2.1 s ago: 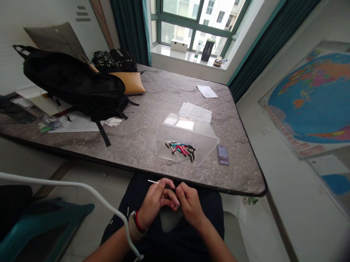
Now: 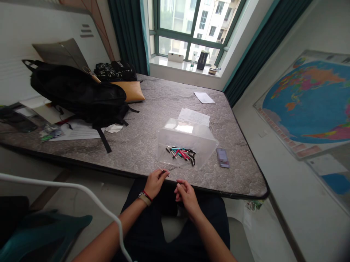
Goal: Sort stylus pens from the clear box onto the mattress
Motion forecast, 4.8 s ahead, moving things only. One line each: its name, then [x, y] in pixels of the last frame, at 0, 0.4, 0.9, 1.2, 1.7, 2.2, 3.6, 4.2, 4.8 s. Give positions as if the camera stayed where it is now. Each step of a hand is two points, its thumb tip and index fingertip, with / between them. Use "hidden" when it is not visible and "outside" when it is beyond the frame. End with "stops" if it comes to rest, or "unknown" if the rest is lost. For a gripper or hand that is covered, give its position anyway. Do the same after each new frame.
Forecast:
thin white pen refill: [164, 172] [170, 164] [169, 163] [170, 159] [169, 159] [169, 158] [171, 164] stops
left hand: [168, 173]/[169, 174] [167, 161]/[167, 165] [165, 162]/[166, 163] stops
right hand: [177, 184]/[176, 181] [180, 165]/[179, 166] [178, 155]/[175, 152] [178, 152]/[175, 151] [173, 155]/[173, 156] [174, 155]/[175, 156] [180, 163]/[181, 163] [187, 160]/[186, 159] [175, 151]/[174, 152]

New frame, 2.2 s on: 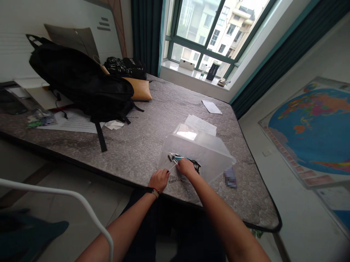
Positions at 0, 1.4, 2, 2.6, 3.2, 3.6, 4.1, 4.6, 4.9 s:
thin white pen refill: [172, 168] [173, 175] [173, 175] [173, 175] [174, 176] [174, 176] [173, 176] [174, 177] [171, 173]
right hand: [177, 165]/[178, 166] [184, 176]/[184, 175] [192, 173]/[191, 171] [179, 160]/[177, 161] [183, 163]/[181, 162] [182, 163]/[180, 163] [186, 163]/[184, 160] [188, 176]/[187, 174] [186, 176]/[186, 176]

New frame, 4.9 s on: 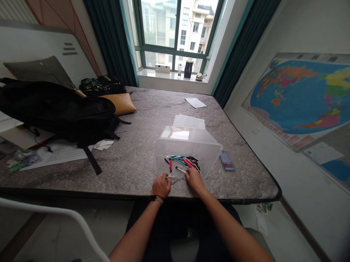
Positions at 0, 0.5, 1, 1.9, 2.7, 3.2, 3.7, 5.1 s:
white pen with black ends: [182, 170] [177, 175] [177, 176] hidden hidden hidden hidden hidden
right hand: [186, 174]/[185, 174] [182, 175]/[182, 175] [179, 166]/[178, 164] [176, 171]/[174, 167] [182, 166]/[180, 166] [179, 169]/[176, 168] [177, 172]/[172, 171] [176, 176]/[176, 176]

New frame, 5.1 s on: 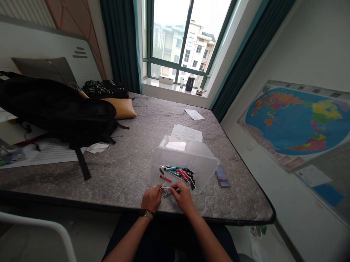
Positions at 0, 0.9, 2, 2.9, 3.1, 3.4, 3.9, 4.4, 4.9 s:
white pen with black ends: hidden hidden [170, 189] [163, 193] [163, 193] [162, 193] [163, 192] [164, 190] [168, 190]
left hand: [162, 189]/[162, 186] [164, 190]/[163, 189] [163, 191]/[161, 195] [164, 193]/[162, 188] [164, 194]/[162, 188] [164, 194]/[162, 189] [159, 196]/[161, 188] [164, 193]/[164, 186] [164, 192]/[166, 189]
right hand: [170, 188]/[170, 189] [171, 181]/[170, 180] [176, 190]/[174, 189] [165, 193]/[163, 192] [165, 194]/[162, 193] [166, 195]/[162, 194] [162, 197]/[159, 196] [167, 192]/[167, 192] [170, 193]/[169, 190]

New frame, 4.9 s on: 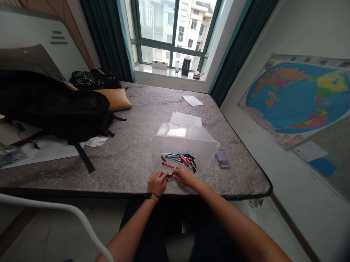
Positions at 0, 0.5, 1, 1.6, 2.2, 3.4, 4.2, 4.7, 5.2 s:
right hand: [173, 177]/[172, 175] [172, 180]/[172, 176] [172, 179]/[173, 177] [174, 177]/[174, 177] [178, 174]/[178, 178] [181, 173]/[181, 176] [183, 172]/[184, 178] [182, 173]/[181, 175] [181, 172]/[182, 179]

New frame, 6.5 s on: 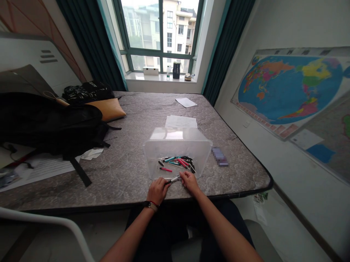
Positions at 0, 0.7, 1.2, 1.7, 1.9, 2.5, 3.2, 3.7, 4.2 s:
white pen with black ends: [174, 179] [174, 178] [176, 177] [176, 178] [176, 177] [175, 179] [166, 182] [163, 180] [165, 177]
left hand: [169, 184]/[168, 184] [168, 183]/[168, 183] [168, 183]/[169, 183] [168, 184]/[168, 185] [169, 184]/[167, 185] [166, 184]/[169, 181] [167, 185]/[170, 176] [163, 181]/[164, 184] [165, 181]/[165, 184]
right hand: [181, 172]/[182, 178] [183, 173]/[181, 175] [181, 174]/[181, 177] [175, 176]/[175, 179] [175, 176]/[174, 177] [175, 176]/[176, 181] [167, 178]/[169, 185] [174, 165]/[174, 169] [174, 158]/[174, 160]

